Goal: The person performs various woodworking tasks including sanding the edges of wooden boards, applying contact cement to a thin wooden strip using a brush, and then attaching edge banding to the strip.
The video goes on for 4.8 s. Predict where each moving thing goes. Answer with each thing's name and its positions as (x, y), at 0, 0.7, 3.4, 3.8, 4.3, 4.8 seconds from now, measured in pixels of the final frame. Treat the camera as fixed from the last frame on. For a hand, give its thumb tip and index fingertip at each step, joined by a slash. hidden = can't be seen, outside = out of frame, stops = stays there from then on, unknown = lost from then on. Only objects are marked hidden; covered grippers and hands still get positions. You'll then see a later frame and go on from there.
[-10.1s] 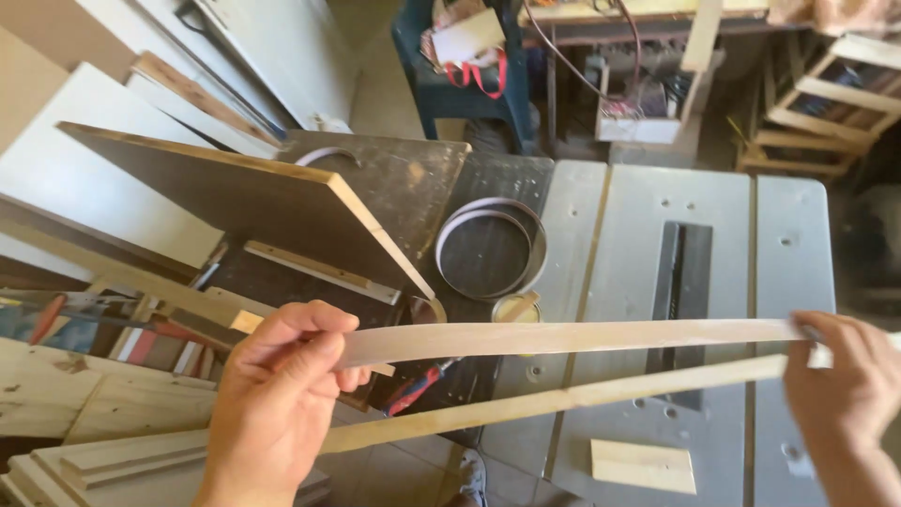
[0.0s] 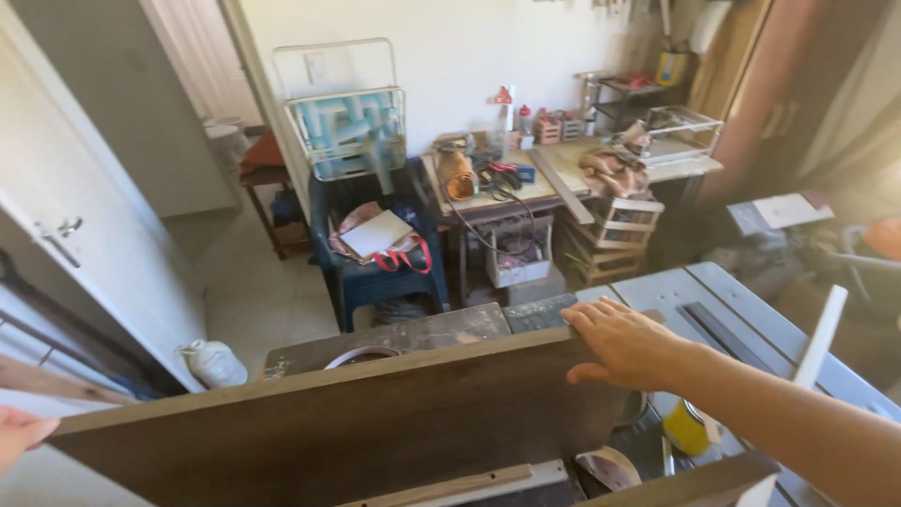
long wood-grain edge banding strip: (331, 377) (383, 372) (429, 369) stops
small pale wooden block: hidden hidden (868, 420) (674, 239) (609, 318) (627, 321)
left hand: (72, 413)/(56, 421) (104, 409)/(94, 422) (712, 433)/(678, 404) (702, 286)/(694, 225) (635, 341)/(624, 304) (640, 352)/(647, 311)
right hand: (569, 380)/(560, 313) (321, 437)/(306, 354) (891, 456)/(889, 450) (716, 355)/(730, 295) (601, 348)/(596, 345) (604, 354)/(590, 345)

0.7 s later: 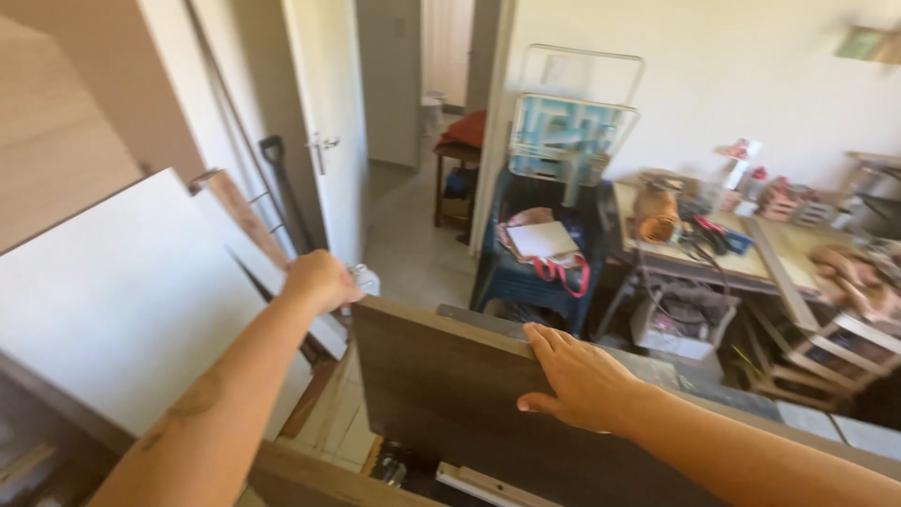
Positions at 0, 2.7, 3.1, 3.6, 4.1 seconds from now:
long wood-grain edge banding strip: (633, 387) (709, 413) stops
left hand: (359, 295)/(348, 300) outside outside outside outside
right hand: (518, 408)/(528, 329) outside outside (870, 492)/(850, 482) (871, 501)/(840, 478)

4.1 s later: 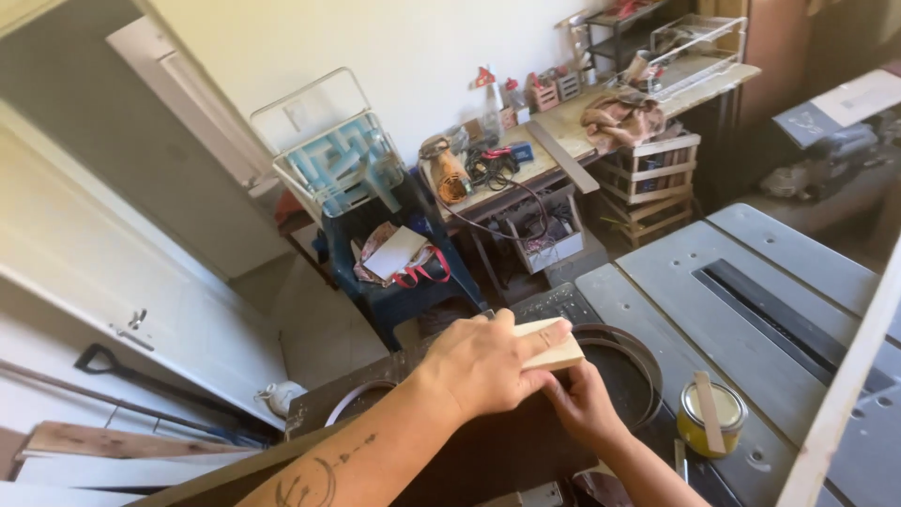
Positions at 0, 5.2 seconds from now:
small pale wooden block: (538, 345) (147, 495)
left hand: (550, 381)/(565, 326) (150, 469)/(131, 494)

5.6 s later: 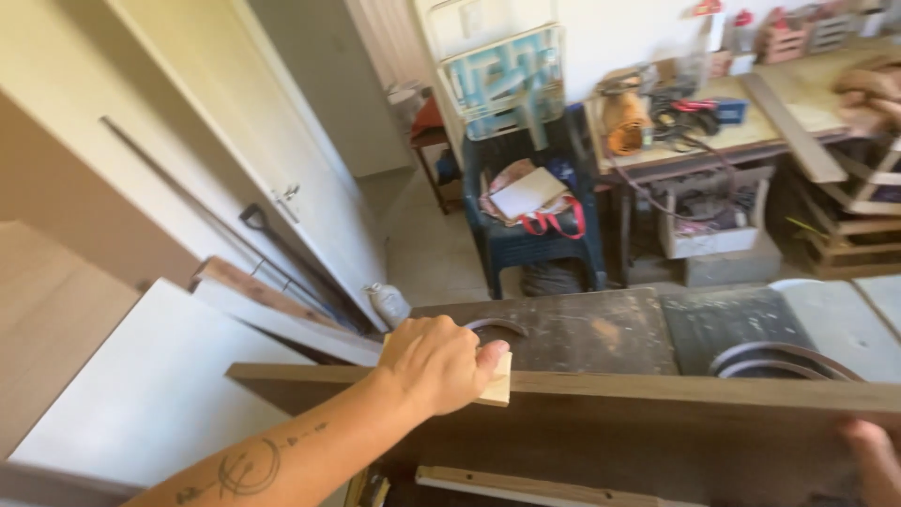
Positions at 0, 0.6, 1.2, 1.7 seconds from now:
small pale wooden block: (486, 375) (631, 386) (792, 378) (852, 379)
left hand: (500, 345)/(452, 371) (647, 346)/(578, 380) (822, 327)/(722, 371) (900, 339)/(784, 358)
right hand: (844, 417)/(843, 396) (790, 413)/(783, 406) (789, 413)/(773, 403) (766, 404)/(761, 411)

